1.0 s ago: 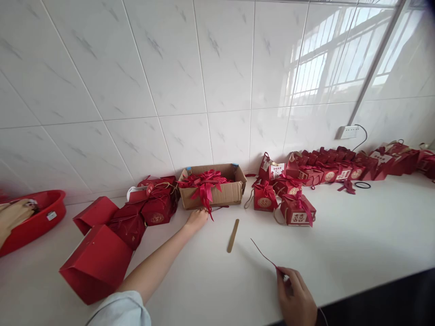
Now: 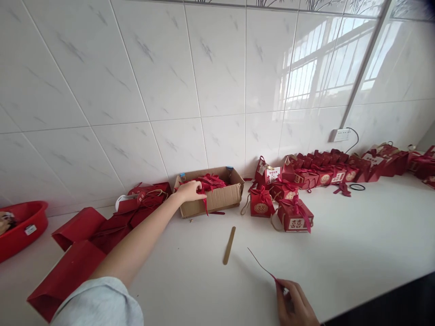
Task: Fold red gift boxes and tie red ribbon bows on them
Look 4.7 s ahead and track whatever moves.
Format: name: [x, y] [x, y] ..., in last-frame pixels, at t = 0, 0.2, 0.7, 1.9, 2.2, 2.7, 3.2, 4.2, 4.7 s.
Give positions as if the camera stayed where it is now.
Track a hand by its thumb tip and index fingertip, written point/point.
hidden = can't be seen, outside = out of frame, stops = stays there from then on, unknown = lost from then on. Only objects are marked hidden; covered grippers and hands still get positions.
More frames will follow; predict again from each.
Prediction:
red strap with flower-shaped end: [264, 268] [265, 268] [265, 268] [267, 268] [267, 265] [270, 255] [264, 248] stops
left hand: [205, 190]/[201, 189] [200, 185]/[198, 183] [199, 188]/[197, 185] [194, 229]/[201, 223] stops
right hand: [282, 284]/[278, 282] [282, 284]/[278, 282] [282, 285]/[278, 282] [278, 286]/[275, 283] [280, 288]/[274, 276] [273, 284]/[272, 266] [216, 229]/[209, 225] [195, 209]/[192, 205] [204, 203]/[206, 197]

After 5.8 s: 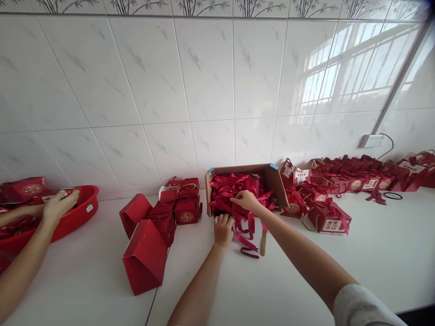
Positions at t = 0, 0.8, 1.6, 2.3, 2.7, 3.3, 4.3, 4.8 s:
plain red gift box: [145, 256] [145, 256] [145, 256] [145, 256] [145, 256] [145, 256] [252, 294] [257, 298]
red strap with flower-shaped end: hidden hidden [315, 244] outside outside [281, 325] [288, 311] hidden
left hand: [228, 222]/[234, 218] [227, 221]/[234, 214] [235, 221]/[238, 212] [316, 321]/[325, 315] outside [152, 268]/[120, 270] [247, 283]/[243, 279] [250, 284]/[247, 280]
right hand: [231, 200]/[235, 202] [257, 179]/[256, 178] [333, 242]/[330, 242] outside/[324, 325] outside [283, 312]/[282, 310] [287, 308]/[284, 310] [271, 293]/[269, 295]

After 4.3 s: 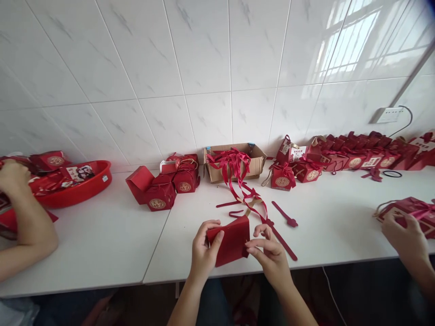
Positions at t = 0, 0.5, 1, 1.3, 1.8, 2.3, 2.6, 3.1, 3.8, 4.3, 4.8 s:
plain red gift box: [229, 241] [233, 244] [233, 245] [234, 249] [238, 244] [244, 246] [245, 253] [244, 254] [244, 262] [242, 267] [242, 269]
red strap with flower-shaped end: [247, 248] hidden hidden hidden hidden [213, 242] [229, 252] [230, 258] [234, 259] [236, 257] [241, 260]
left hand: [221, 231]/[220, 229] [224, 231]/[223, 230] [223, 235]/[223, 233] [227, 247]/[225, 242] [225, 245]/[221, 239] [205, 242]/[198, 233] [225, 252]/[235, 243] [234, 253]/[240, 250] [238, 251]/[243, 259] [241, 251]/[246, 260] [248, 253]/[254, 258]
right hand: [247, 247]/[245, 247] [239, 237]/[236, 239] [243, 226]/[239, 216] [235, 238]/[241, 224] [243, 239]/[251, 240] [245, 255]/[254, 255] [246, 263]/[255, 261] [245, 266]/[254, 262] stops

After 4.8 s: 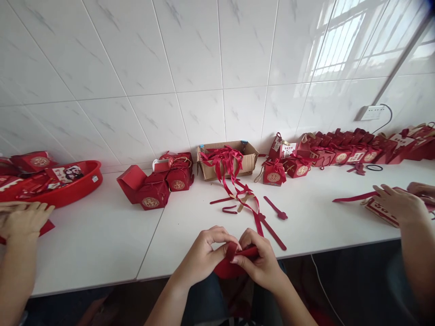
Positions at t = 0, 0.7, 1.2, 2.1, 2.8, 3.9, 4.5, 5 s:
plain red gift box: [233, 261] [241, 243] [237, 242] [234, 246] [234, 246] [294, 194] [293, 177] [293, 177]
red strap with flower-shaped end: [231, 252] [236, 262] [234, 265] [232, 257] [237, 238] [308, 175] hidden hidden
left hand: [237, 244]/[244, 249] [232, 265]/[236, 258] [230, 262]/[234, 261] [227, 254]/[230, 258] [232, 239]/[223, 218] [231, 246]/[228, 228] [196, 225]/[193, 216] [135, 181]/[111, 178]
right hand: [232, 257]/[243, 255] [243, 256]/[249, 260] [240, 260]/[248, 264] [238, 255]/[250, 259] [241, 238]/[254, 237] [295, 208]/[316, 202] [291, 215]/[291, 210] [291, 215]/[290, 211]

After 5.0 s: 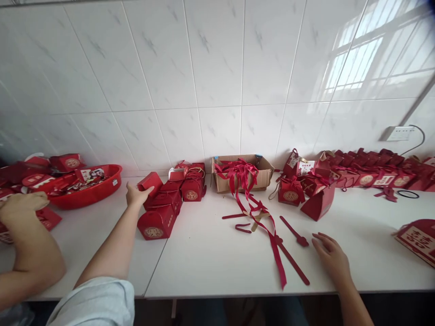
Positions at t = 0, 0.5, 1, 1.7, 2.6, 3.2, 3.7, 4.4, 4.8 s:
plain red gift box: [150, 185] [140, 168] [223, 240] [228, 261] [236, 235] [235, 235] [235, 233] [234, 228] [234, 228]
gold strap: hidden hidden [266, 214] [262, 218] [293, 225] [282, 194] [294, 211] [300, 252] [289, 253]
long red satin ribbon: [274, 246] [274, 246] [274, 246] [274, 246] [282, 245] [276, 223] [280, 214] stops
left hand: [154, 187]/[134, 182] [141, 171]/[107, 159] [208, 235]/[207, 226] [214, 252]/[213, 252] [224, 226]/[223, 227] [224, 226]/[224, 225] [225, 225]/[217, 215] [270, 272]/[274, 264] [268, 276]/[271, 271]
right hand: [313, 240]/[312, 235] [314, 239]/[313, 235] [316, 239]/[313, 235] [263, 209]/[261, 209] [286, 227]/[286, 231] [282, 202]/[284, 200] [296, 219]/[293, 219] [282, 257]/[281, 250] [273, 261]/[271, 257]

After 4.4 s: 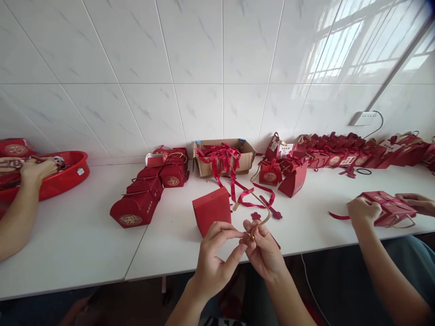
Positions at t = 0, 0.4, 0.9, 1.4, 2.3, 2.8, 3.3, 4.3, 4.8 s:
plain red gift box: [212, 211] [212, 211] [212, 211] [212, 211] [212, 211] [212, 211] [212, 211] [213, 213] [222, 231]
gold strap: [261, 222] [251, 224] [238, 227] [236, 230] [252, 237] [252, 236] [251, 239] [273, 246] [253, 256]
left hand: [241, 245]/[245, 238] [239, 248]/[242, 244] [229, 249]/[233, 250] [227, 252]/[234, 254] [225, 247]/[233, 250] [228, 243]/[228, 240] [226, 247]/[231, 250] [211, 207]/[188, 185] [219, 219]/[219, 220]
right hand: [252, 231]/[253, 225] [244, 235]/[244, 232] [234, 238]/[234, 238] [235, 242]/[232, 242] [238, 248]/[237, 248] [237, 249]/[235, 249] [237, 254]/[234, 253] [249, 256]/[248, 251] [238, 237]/[234, 236]

